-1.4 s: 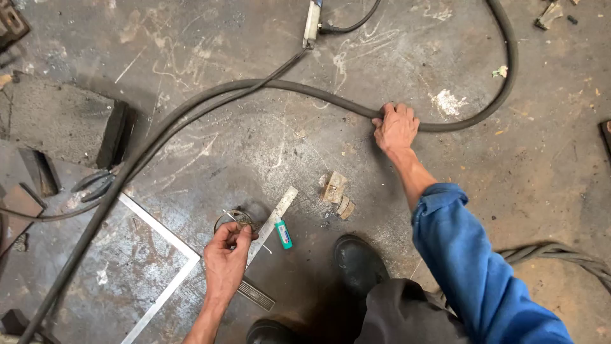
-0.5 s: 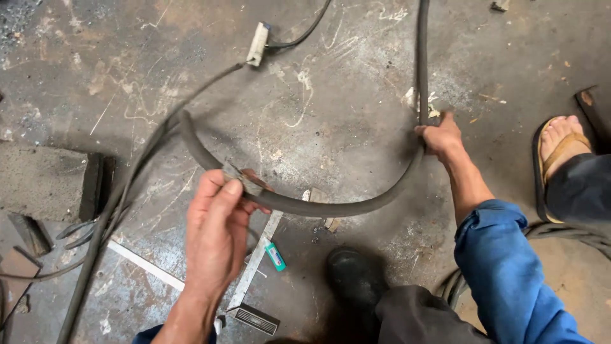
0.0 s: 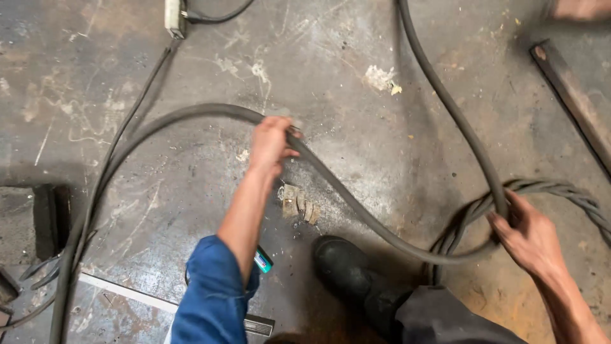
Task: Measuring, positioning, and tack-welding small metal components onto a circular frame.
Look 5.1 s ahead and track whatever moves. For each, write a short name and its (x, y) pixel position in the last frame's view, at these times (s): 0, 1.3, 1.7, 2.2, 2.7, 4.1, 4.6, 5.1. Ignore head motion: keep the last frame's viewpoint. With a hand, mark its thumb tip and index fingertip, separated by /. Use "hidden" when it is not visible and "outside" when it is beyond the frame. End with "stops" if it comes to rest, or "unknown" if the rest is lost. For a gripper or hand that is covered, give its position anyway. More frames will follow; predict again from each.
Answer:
welding torch with black hose: (430, 256) (396, 91) (371, 124) (376, 120) (296, 240) (277, 251) (306, 205) (276, 252)
small flat metal tab: (294, 132) (270, 239) (263, 244) hidden hidden hidden (257, 270) hidden
left hand: (289, 121)/(292, 122) (268, 242)/(264, 241) (268, 254)/(260, 236) (238, 268)/(247, 273) (253, 253)/(257, 243) (229, 241)/(243, 258) (248, 268)/(258, 261) (208, 329)/(214, 317)
right hand: (490, 215)/(504, 194) (421, 133)/(425, 121) (373, 147)/(377, 113) (378, 133)/(378, 119) (334, 243)/(308, 203) (294, 270)/(276, 225) (316, 222)/(315, 193) (296, 266)/(285, 247)

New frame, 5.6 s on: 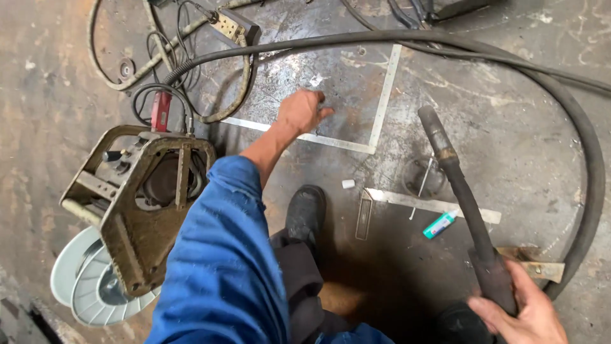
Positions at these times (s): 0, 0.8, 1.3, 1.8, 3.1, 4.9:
welding torch with black hose: (487, 263) (515, 243) (505, 269) (479, 242) outside hidden
left hand: (333, 113)/(321, 101) outside unknown
right hand: (476, 305)/(487, 268) (557, 245)/(568, 230) (566, 282)/(560, 273) (465, 271)/(513, 242) outside (512, 266)/(517, 261)

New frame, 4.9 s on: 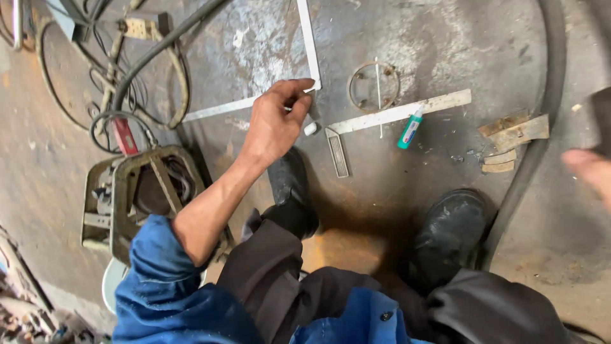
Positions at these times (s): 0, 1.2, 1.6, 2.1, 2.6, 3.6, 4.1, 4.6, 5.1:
welding torch with black hose: hidden (422, 156) (413, 167) (395, 160) (398, 167) stops
small flat metal tab: hidden (334, 85) (334, 88) (335, 90) (336, 93) (337, 96) (337, 98) (333, 102) (305, 98)
metal ring frame with prongs: (373, 87) (373, 87) (373, 87) (373, 87) (373, 87) (373, 87) (373, 87) (373, 87) (340, 111)
left hand: (304, 101)/(308, 88) (328, 88)/(324, 87) (330, 92)/(325, 92) (332, 98)/(326, 95) (335, 107)/(330, 101) (342, 104)/(337, 97) (342, 105)/(337, 97) (333, 105)/(328, 99) (310, 103)/(297, 113)
right hand: (552, 166)/(559, 157) (399, 171)/(439, 154) (390, 188)/(426, 168) (392, 183)/(426, 162) (349, 104)/(341, 88) (341, 92)/(340, 85) (348, 94)/(340, 89) (345, 105)/(357, 83) (350, 98)/(357, 94)

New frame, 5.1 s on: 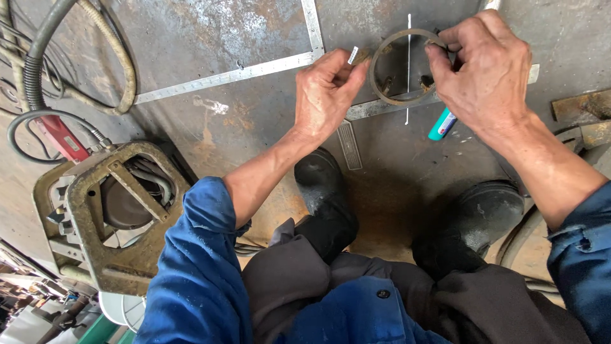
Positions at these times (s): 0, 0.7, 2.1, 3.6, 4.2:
small flat metal tab: (356, 56) (362, 60) (413, 83) (361, 51) (361, 51)
metal ring frame with prongs: (406, 67) (405, 70) (399, 64) (393, 66) (394, 68)
left hand: (364, 65)/(345, 83) (367, 69)/(354, 85) (409, 95)/(404, 79) (360, 66)/(355, 63) (361, 66)/(357, 67)
right hand: (434, 51)/(448, 44) (430, 49)/(441, 45) (430, 75)/(424, 70) (436, 81)/(433, 57) (430, 86)/(435, 56)

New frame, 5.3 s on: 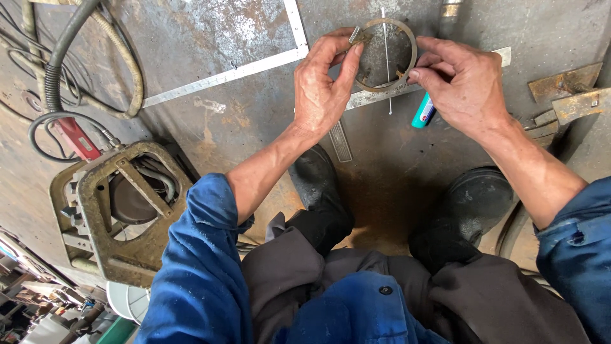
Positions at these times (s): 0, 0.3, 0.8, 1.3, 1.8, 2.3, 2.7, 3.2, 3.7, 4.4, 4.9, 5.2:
small flat metal tab: (358, 36) (359, 36) (364, 34) (390, 26) (388, 32) (381, 43) (382, 44) (384, 46) (358, 44) (347, 47) (350, 76) (352, 80)
metal ring frame with prongs: (384, 55) (385, 54) (385, 54) (387, 55) (385, 57) (385, 63) (385, 66) (380, 67) (377, 64) (384, 44) (400, 63) (401, 77)
left hand: (359, 51)/(355, 47) (358, 52)/(356, 49) (364, 48)/(360, 44) (389, 42)/(383, 34) (387, 44)/(382, 40) (381, 56)/(377, 49) (382, 59)/(378, 49) (384, 60)/(382, 51) (363, 58)/(356, 55) (343, 64)/(346, 60) (356, 96)/(352, 82) (355, 111)/(356, 96)
right hand: (416, 73)/(419, 39) (417, 70)/(421, 38) (417, 70)/(420, 38) (415, 68)/(420, 36) (418, 63)/(422, 31) (415, 48)/(407, 27) (413, 52)/(404, 35) (408, 51)/(399, 37) (407, 58)/(404, 38) (425, 58)/(429, 40) (456, 77)/(462, 61) (455, 83)/(457, 80)

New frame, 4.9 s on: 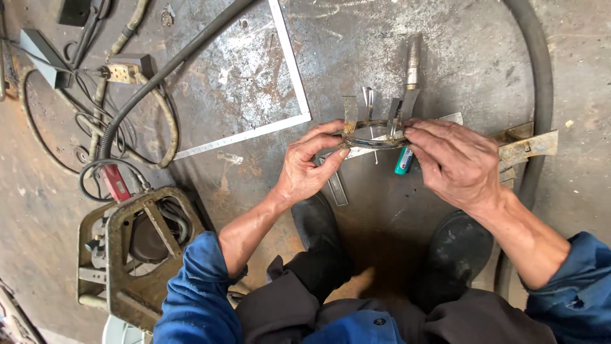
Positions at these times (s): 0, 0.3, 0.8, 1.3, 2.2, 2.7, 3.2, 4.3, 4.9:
small flat metal tab: (339, 139) (340, 141) (342, 146) (344, 151) hidden hidden hidden (336, 107) (329, 110)
metal ring frame with prongs: (374, 131) (374, 140) (371, 144) (371, 145) (364, 143) (368, 145) (369, 144) (364, 113) (363, 111)
left hand: (344, 153)/(341, 143) (343, 163)/(342, 152) (338, 173)/(335, 165) (338, 175)/(335, 171) (337, 164)/(333, 155) (336, 158)/(332, 151) (337, 157)/(333, 150) (338, 116)/(331, 123) (331, 115)/(330, 122)
right hand: (412, 141)/(412, 131) (412, 146)/(410, 143) (412, 146)/(408, 151) (421, 142)/(413, 147) (400, 154)/(394, 152) (399, 170)/(387, 161) (397, 166)/(388, 161) (385, 109)/(387, 104) (383, 109)/(383, 95)

